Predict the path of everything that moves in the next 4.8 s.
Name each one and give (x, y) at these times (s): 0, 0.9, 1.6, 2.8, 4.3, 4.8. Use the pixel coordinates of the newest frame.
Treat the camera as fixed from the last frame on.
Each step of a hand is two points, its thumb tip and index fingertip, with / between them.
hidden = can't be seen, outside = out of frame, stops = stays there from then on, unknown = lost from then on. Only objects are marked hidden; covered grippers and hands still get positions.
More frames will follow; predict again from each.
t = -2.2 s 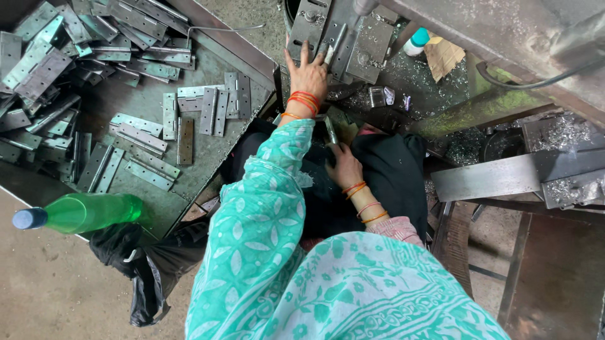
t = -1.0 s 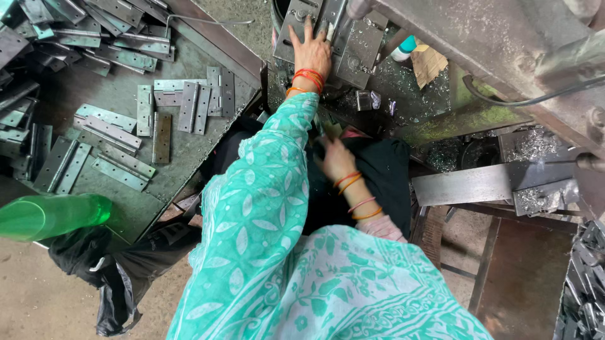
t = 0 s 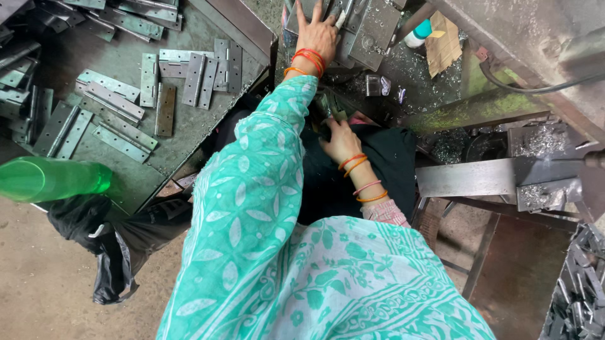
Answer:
brownish steel butt hinge: (165, 110) (165, 110) (165, 110) (165, 105) (345, 23) (346, 20)
bent metal lever with dark wrapped grip: (326, 130) (327, 139) (330, 141) (341, 130) (334, 127) (332, 130)
left hand: (335, 34)/(335, 30) (340, 34)/(338, 26) (343, 16)/(342, 17) (171, 111)/(150, 101) (325, 55)/(328, 41) (328, 48)/(330, 31)
right hand: (321, 139)/(327, 120) (319, 144)/(324, 125) (315, 147)/(320, 123) (347, 127)/(337, 108) (326, 139)/(333, 113) (325, 138)/(332, 117)

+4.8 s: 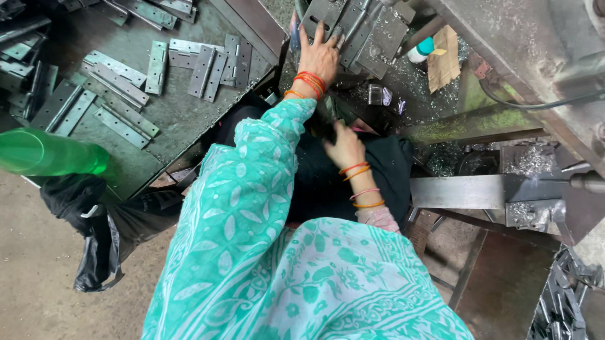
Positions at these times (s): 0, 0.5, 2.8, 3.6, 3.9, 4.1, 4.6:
brownish steel butt hinge: (355, 30) (355, 29) (358, 21) (348, 56) (358, 72) (377, 48) (345, 40)
bent metal lever with dark wrapped grip: (333, 135) (327, 148) (333, 133) (344, 143) stops
left hand: (336, 55)/(338, 39) (342, 43)/(344, 27) (353, 29)/(352, 25) (335, 67)/(337, 54) (338, 56)/(335, 48) (340, 42)/(339, 23) (334, 69)/(334, 52)
right hand: (325, 142)/(333, 122) (316, 152)/(323, 130) (321, 142)/(329, 122) (337, 113)/(347, 100) (368, 81)/(376, 69) (391, 66)/(400, 65) (336, 103)/(341, 85)

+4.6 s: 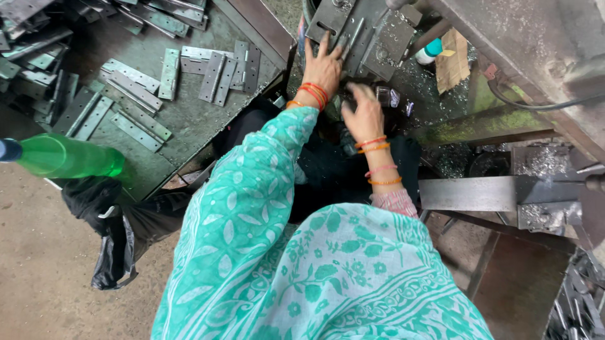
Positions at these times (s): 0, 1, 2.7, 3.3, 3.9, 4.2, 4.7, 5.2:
brownish steel butt hinge: (353, 43) (364, 27) hidden hidden hidden hidden hidden hidden
grey steel butt hinge: (217, 79) (217, 79) (217, 79) (220, 72) (235, 80) (335, 61) (353, 45) (355, 47)
bent metal lever with dark wrapped grip: (348, 142) (334, 147) (337, 148) (345, 140) (344, 142) (345, 141) (347, 143) (339, 136)
left hand: (341, 72)/(341, 55) (352, 43)/(353, 33) unknown
right hand: (344, 105)/(349, 88) (324, 151)/(328, 132) (322, 152)/(331, 129) (352, 139)/(344, 118) (349, 141)/(341, 120) (347, 143)/(340, 122) (343, 144)/(343, 122) (335, 145)/(342, 121)

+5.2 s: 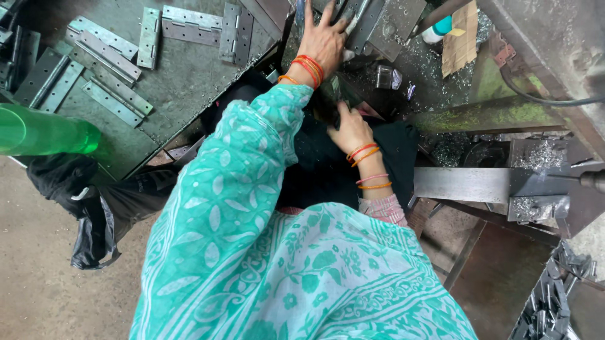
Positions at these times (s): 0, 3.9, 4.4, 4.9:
grey steel butt hinge: (359, 19) (368, 13) (356, 24) (364, 47)
bent metal lever with dark wrapped grip: (336, 118) (339, 112) (337, 108) (349, 125)
left hand: (347, 46)/(345, 31) (356, 16)/(355, 16) (339, 51)/(338, 40) (341, 31)/(337, 21)
right hand: (331, 126)/(340, 101) (330, 117)/(338, 101) (329, 112)/(338, 99) (377, 65)/(382, 55)

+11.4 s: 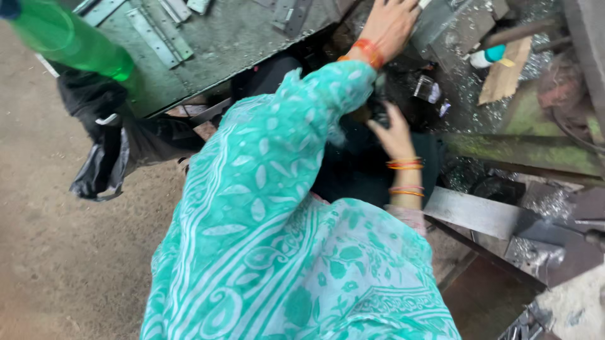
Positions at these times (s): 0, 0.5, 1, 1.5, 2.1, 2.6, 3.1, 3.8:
dark steel butt hinge: (292, 14) (292, 14) (292, 14) (296, 2) (257, 16) (239, 70) (240, 99) (247, 102)
left hand: (412, 18)/(412, 6) (291, 18)/outside (273, 9)/outside (283, 14)/outside outside (215, 59)/(196, 30) (213, 86)/(197, 61) (222, 85)/(207, 58)
right hand: (369, 123)/(378, 98) (402, 123)/(394, 95) (398, 122)/(389, 95) (396, 122)/(388, 95) (391, 120)/(383, 92) (385, 114)/(378, 88) (385, 112)/(379, 86) (385, 108)/(380, 83)

